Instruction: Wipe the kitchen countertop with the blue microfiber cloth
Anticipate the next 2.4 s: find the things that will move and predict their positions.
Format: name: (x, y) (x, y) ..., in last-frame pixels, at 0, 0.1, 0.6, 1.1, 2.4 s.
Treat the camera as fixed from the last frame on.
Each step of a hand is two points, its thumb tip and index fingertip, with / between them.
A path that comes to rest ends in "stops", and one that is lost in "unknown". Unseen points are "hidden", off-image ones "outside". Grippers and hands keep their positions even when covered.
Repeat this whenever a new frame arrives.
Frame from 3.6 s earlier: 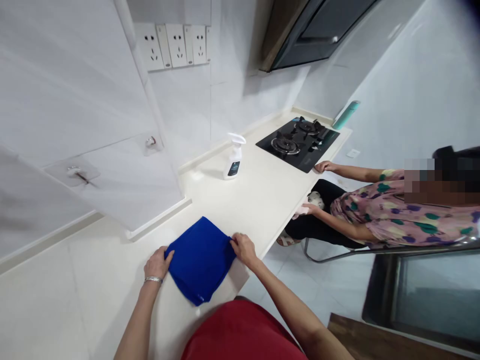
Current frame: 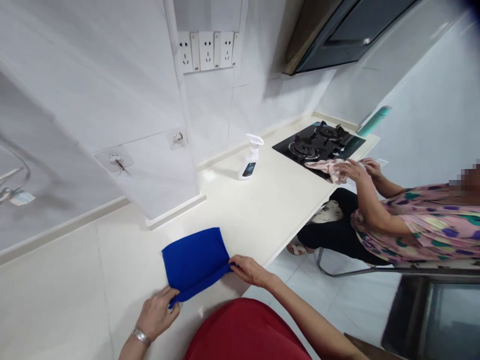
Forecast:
blue microfiber cloth: (196, 263) (195, 256) (191, 240) (190, 247) (223, 240)
left hand: (172, 300)/(180, 293) (170, 284)/(176, 279) (191, 265)/(189, 247) (196, 275)/(190, 257) (185, 281)/(183, 268)
right hand: (231, 266)/(227, 265) (227, 253)/(224, 252) (221, 251)/(213, 238) (216, 235)/(217, 231) (218, 251)/(215, 237)

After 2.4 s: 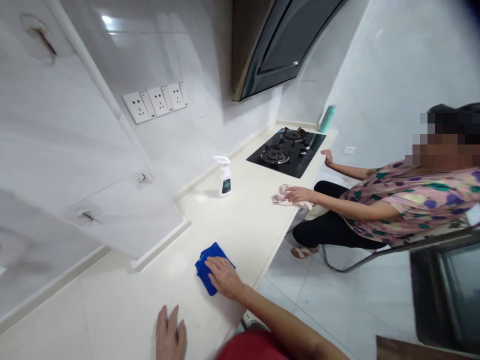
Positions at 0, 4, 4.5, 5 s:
blue microfiber cloth: (213, 267) (168, 197) (180, 212) (206, 240)
right hand: (209, 281)/(204, 265) (169, 193)/(164, 194) (182, 208)/(178, 211) (207, 228)/(201, 239)

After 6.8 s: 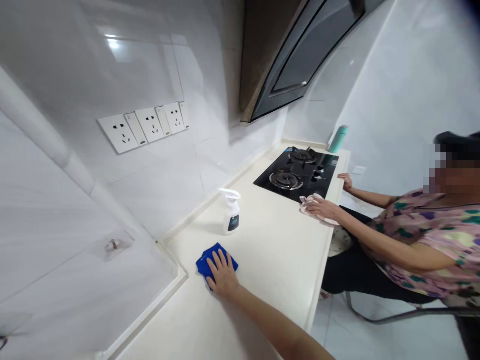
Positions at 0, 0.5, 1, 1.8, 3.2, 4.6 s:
blue microfiber cloth: (216, 263) (196, 234) (188, 253) (203, 339) hidden (148, 321)
right hand: (206, 281)/(207, 260) (185, 246)/(188, 233) (182, 268)/(178, 258) outside/(190, 352) (271, 329)/(258, 315) (272, 330)/(256, 317)

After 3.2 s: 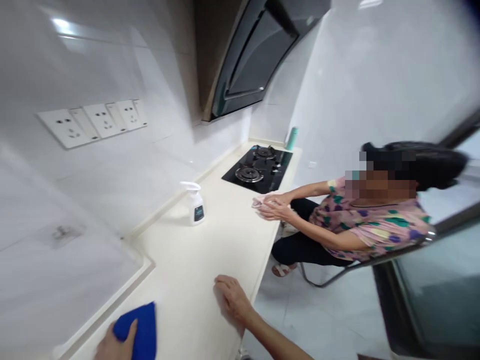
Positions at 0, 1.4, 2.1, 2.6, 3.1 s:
blue microfiber cloth: hidden (112, 310) (148, 279) outside outside
right hand: (227, 297)/(215, 288) (228, 299)/(216, 290) (228, 297)/(215, 289) (228, 298)/(216, 291) (229, 309)/(218, 297)

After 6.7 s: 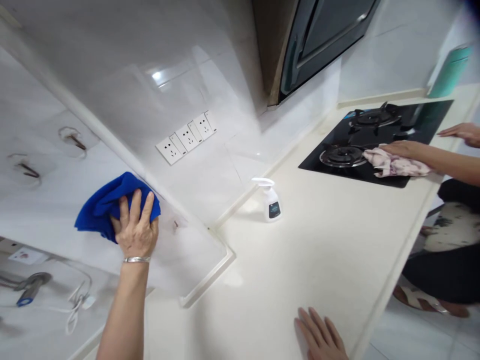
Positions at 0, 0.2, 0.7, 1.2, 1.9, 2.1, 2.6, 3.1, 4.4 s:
blue microfiber cloth: (117, 207) (138, 240) (196, 271) (223, 255) (196, 232) (191, 239) (216, 300) (217, 325) outside
left hand: (158, 215)/(152, 196) (167, 240)/(159, 224) (205, 280)/(208, 264) (231, 263)/(238, 252) (203, 242)/(214, 229) (196, 253)/(207, 237) (225, 309)/(230, 291) (204, 314)/(206, 305) (227, 356)/(230, 341)

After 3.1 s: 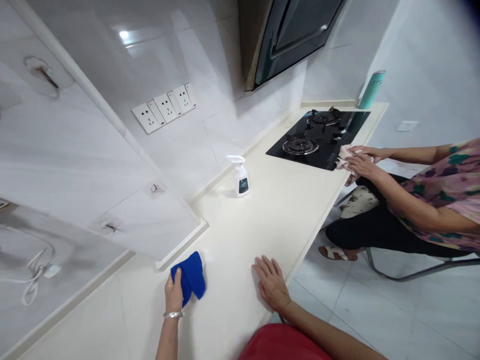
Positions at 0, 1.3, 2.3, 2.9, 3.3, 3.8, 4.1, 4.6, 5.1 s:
blue microfiber cloth: (190, 277) (212, 300) (222, 293) (222, 274) (223, 276) (220, 276) (222, 277) (224, 282) (239, 265)
left hand: (179, 269)/(180, 264) (198, 296)/(200, 288) (203, 290)/(201, 289) (211, 290)/(212, 283) (202, 278)/(205, 272) (195, 269)/(197, 264) (204, 295)/(208, 289) (203, 281)/(200, 272) (219, 268)/(217, 265)
right hand: (260, 284)/(253, 267) (225, 290)/(222, 282) (232, 258)/(227, 255) (240, 266)/(232, 257) (240, 265)/(233, 255) (239, 255)/(230, 251) (248, 264)/(237, 262) (239, 259)/(235, 247) (255, 242)/(254, 239)

